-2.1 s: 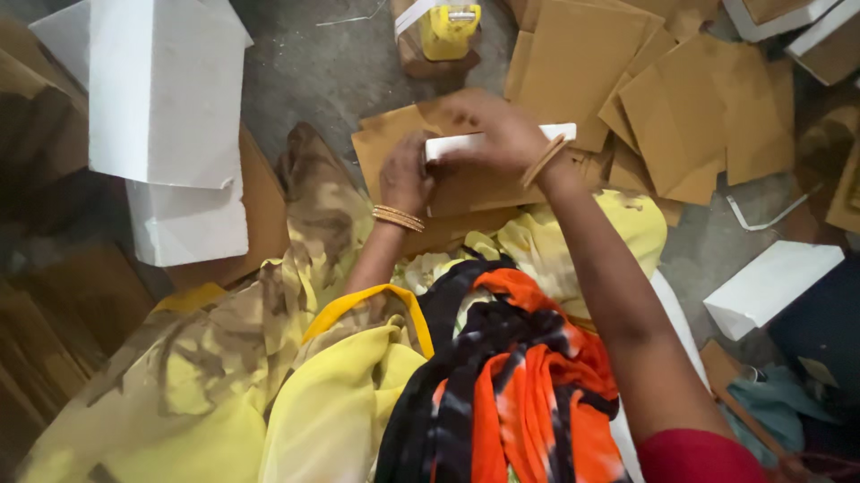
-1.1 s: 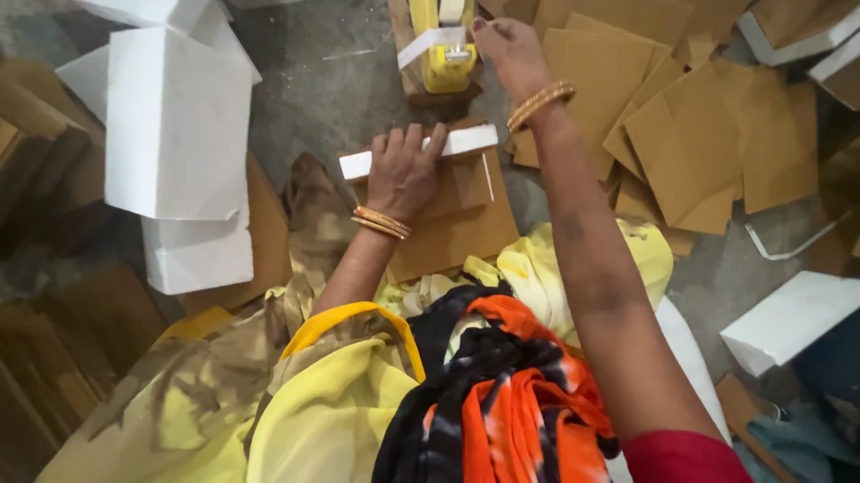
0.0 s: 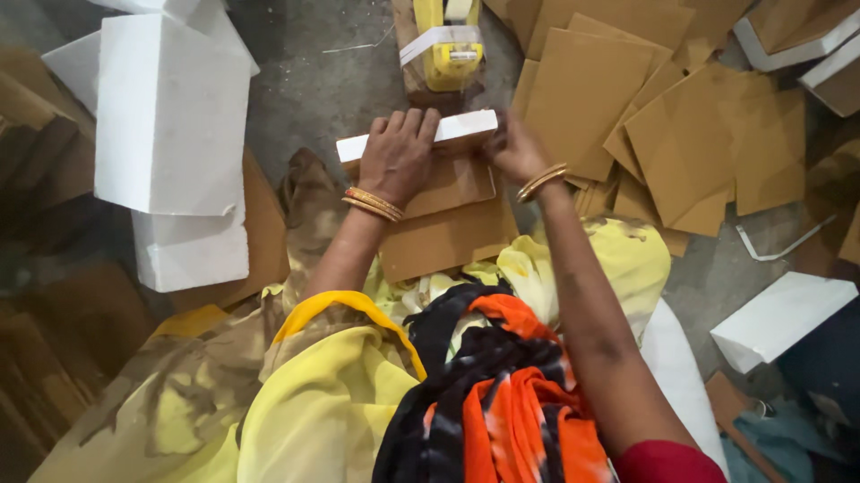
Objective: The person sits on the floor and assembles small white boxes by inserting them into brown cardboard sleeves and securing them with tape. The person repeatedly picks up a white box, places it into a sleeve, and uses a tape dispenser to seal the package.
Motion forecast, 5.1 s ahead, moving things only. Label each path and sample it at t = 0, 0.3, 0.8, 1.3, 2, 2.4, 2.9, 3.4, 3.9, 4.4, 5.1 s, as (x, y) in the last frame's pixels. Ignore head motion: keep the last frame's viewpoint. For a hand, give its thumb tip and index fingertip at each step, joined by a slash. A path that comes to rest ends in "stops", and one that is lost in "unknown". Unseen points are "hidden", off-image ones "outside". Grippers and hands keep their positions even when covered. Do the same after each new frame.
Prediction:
white foam corner piece with cardboard lining: (433, 153) (431, 153) (436, 176) (443, 190) (479, 172) (495, 153) (493, 148) (487, 152) (485, 163) (487, 172) (489, 173)
left hand: (429, 138)/(432, 112) (427, 134)/(433, 110) (432, 170)/(440, 145) (445, 185)/(453, 162) (408, 172)/(417, 148) (423, 148)/(431, 121) (448, 154)/(437, 117) (425, 157)/(439, 125) (420, 165)/(439, 134) (438, 176)/(432, 146) (452, 179)/(442, 145)
right hand: (488, 140)/(495, 102) (473, 86)/(482, 33) (470, 137)/(475, 85) (484, 144)/(488, 119) (495, 43)/(489, 37) (460, 161)/(458, 157) (445, 167)/(439, 162) (464, 96)/(484, 52) (446, 110)/(477, 38) (440, 128)/(442, 117) (437, 123)/(442, 95)

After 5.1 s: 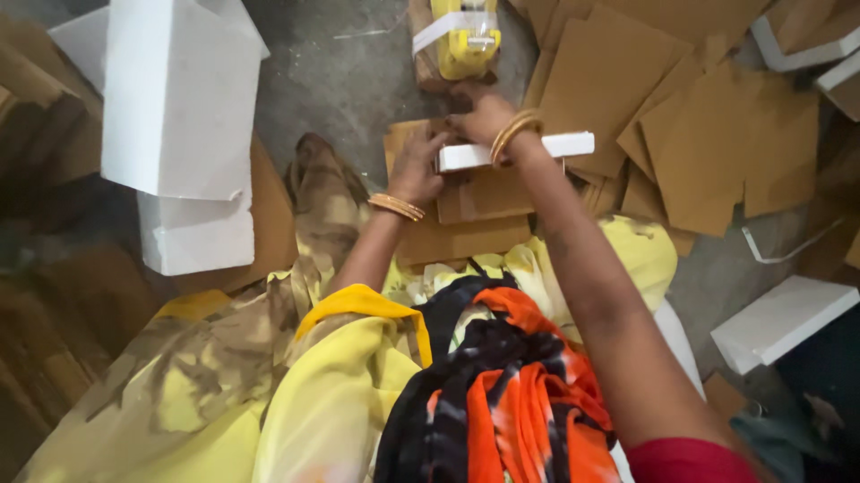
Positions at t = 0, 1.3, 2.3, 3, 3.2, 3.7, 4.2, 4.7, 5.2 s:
white L-shaped foam piece: (180, 97) (180, 97) (234, 86) (540, 113) (568, 141) (599, 145) (624, 146) (509, 147) (461, 184)
square brown cardboard sheet: (457, 236) (457, 236) (457, 236) (457, 236) (481, 197) (446, 182) (448, 164) (441, 198) (467, 142)
left hand: (461, 171)/(451, 137) (207, 175)/(195, 165) (218, 155)/(179, 136) (411, 166)/(397, 142) (452, 192)/(443, 123) (386, 175)/(373, 161) (390, 188)/(386, 160) (416, 196)/(413, 165) (401, 169)/(403, 154)
right hand: (448, 114)/(453, 87) outside (295, 122)/(304, 99) (552, 189)/(579, 155) (562, 223)/(584, 195) (585, 202)/(608, 182) (599, 204)/(627, 184) (518, 228)/(527, 198) (481, 240)/(453, 216)

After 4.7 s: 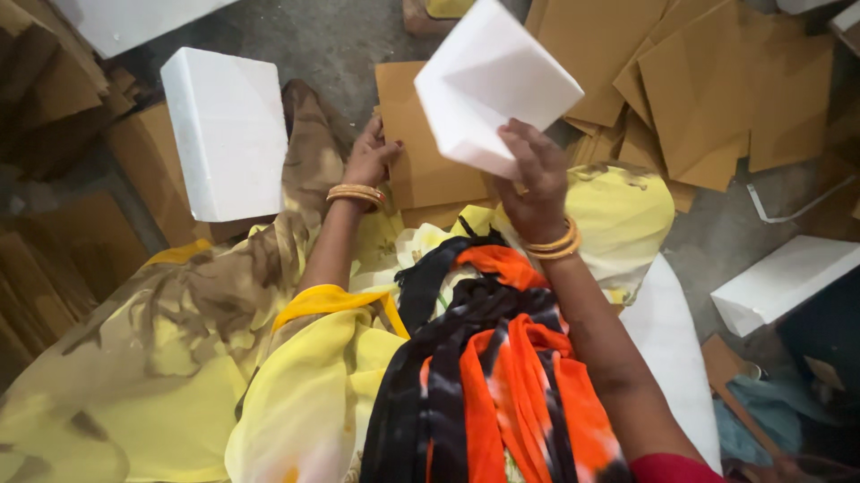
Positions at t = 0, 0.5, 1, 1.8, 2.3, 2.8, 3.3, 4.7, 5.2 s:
white L-shaped foam piece: (494, 89) (450, 136) (445, 148) (643, 84) (555, 61) (449, 159) (445, 135) (450, 91) (452, 93)
square brown cardboard sheet: (423, 145) (444, 76) (437, 82) (458, 92) (441, 136) (441, 101) (456, 84) hidden hidden
rectangular brown cardboard sheet: (591, 51) (591, 51) (591, 51) (591, 51) (591, 51) (591, 51) (591, 51) (591, 51) outside
left hand: (399, 145)/(396, 113) (379, 111)/(384, 98) (398, 158)/(375, 107) (390, 137)/(393, 115) (400, 140)/(395, 96) (375, 115)/(383, 95) (433, 114)/(402, 107) (450, 87)/(442, 45) (448, 87)/(438, 46)
right hand: (497, 167)/(505, 131) (462, 185)/(431, 158) (463, 186)/(430, 166) (597, 155)/(649, 125) (547, 146)/(563, 115) (476, 206)/(456, 189) (460, 178)/(449, 163) (476, 76)/(500, 36) (524, 47)/outside

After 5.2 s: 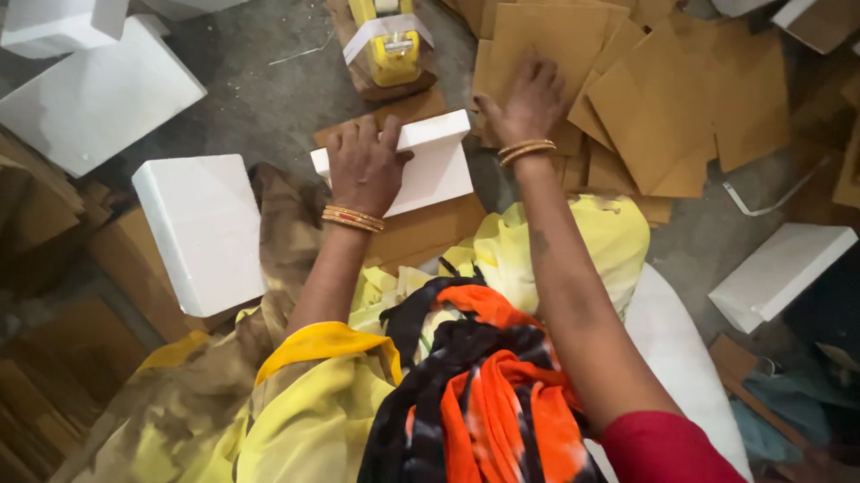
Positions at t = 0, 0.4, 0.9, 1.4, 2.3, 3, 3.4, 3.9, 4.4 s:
white L-shaped foam piece: (414, 161) (402, 161) (405, 160) (399, 168) (403, 142) (382, 131) (380, 134) (383, 129) (389, 128)
rectangular brown cardboard sheet: (548, 67) (545, 65) (565, 75) (459, 148) (404, 192) (386, 178) (389, 176) (390, 173) (400, 174)
left hand: (409, 156)/(392, 124) (405, 157)/(388, 126) (401, 153)/(384, 118) (399, 157)/(386, 132) (388, 159)/(385, 129) (368, 144)/(362, 122) (372, 145)/(367, 116) (372, 139)/(369, 121) (379, 146)/(368, 119)
right hand: (480, 102)/(532, 49) (490, 96)/(527, 41) (558, 99)/(565, 98) (487, 213)/(478, 180) (427, 213)/(412, 178) (405, 204)/(392, 178) (442, 31)/(434, 35) (433, 152)/(431, 151) (440, 142)/(456, 119)

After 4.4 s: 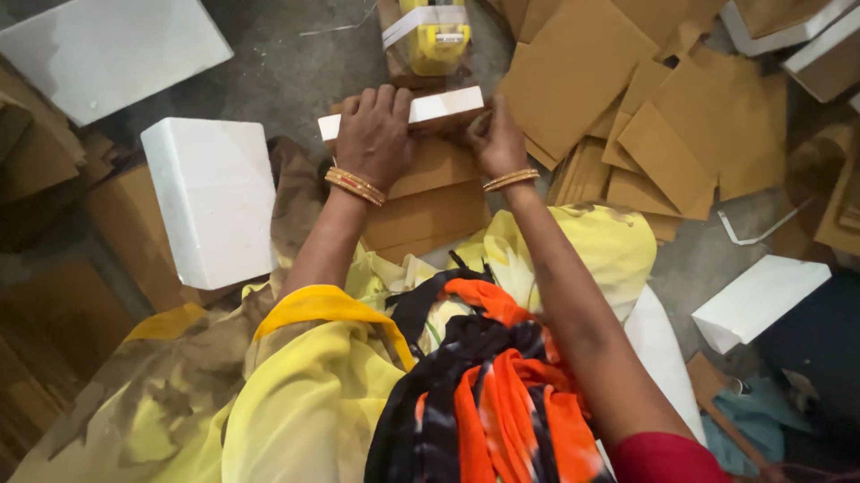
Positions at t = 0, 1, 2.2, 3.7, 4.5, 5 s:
white L-shaped foam piece: (419, 111) (430, 139) (448, 130) (491, 97) (482, 131) (479, 128)
rectangular brown cardboard sheet: (430, 158) (431, 179) (448, 180) (459, 152) (462, 179) (459, 176)
left hand: (411, 129)/(406, 99) (417, 142)/(422, 122) (373, 140)/(385, 119) (405, 125)/(411, 92) (415, 151)/(413, 131) (417, 147)/(409, 120)
right hand: (464, 133)/(483, 112) (462, 117)/(456, 82) (472, 16)/(467, 23) (435, 63)/outside (447, 114)/(457, 79) (451, 89)/(463, 80)

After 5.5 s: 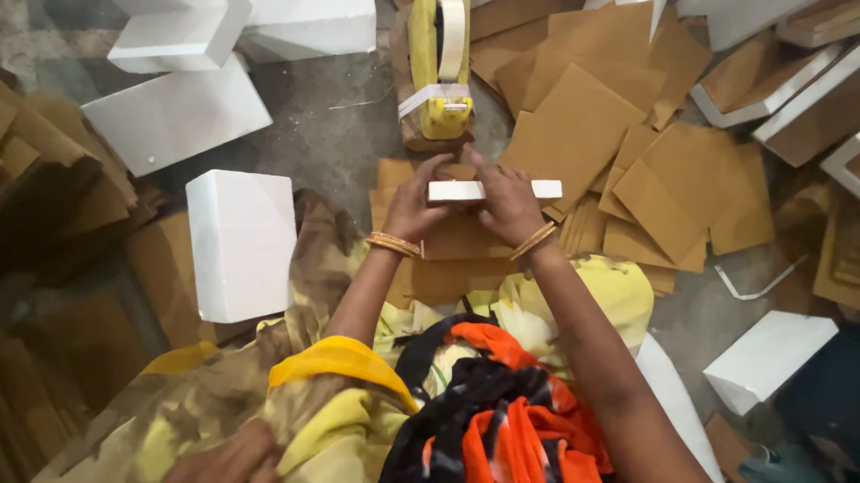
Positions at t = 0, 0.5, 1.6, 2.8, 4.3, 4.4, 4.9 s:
white L-shaped foam piece: (492, 192) (501, 184) (501, 184) (498, 134) (429, 172) stops
rectangular brown cardboard sheet: (470, 231) (548, 250) (548, 250) (518, 223) (449, 218) (446, 215) (442, 207)
left hand: (457, 204)/(450, 151) (414, 229)/(413, 150) (348, 290)/(347, 254) (369, 443)/(355, 342) (427, 191)/(423, 168) (427, 190)/(420, 165) (418, 182)/(420, 163)
right hand: (487, 208)/(471, 148) outside/(287, 418) outside (542, 205)/(559, 165) (467, 185)/(479, 150) (461, 188)/(477, 155) (473, 87)/(464, 100)

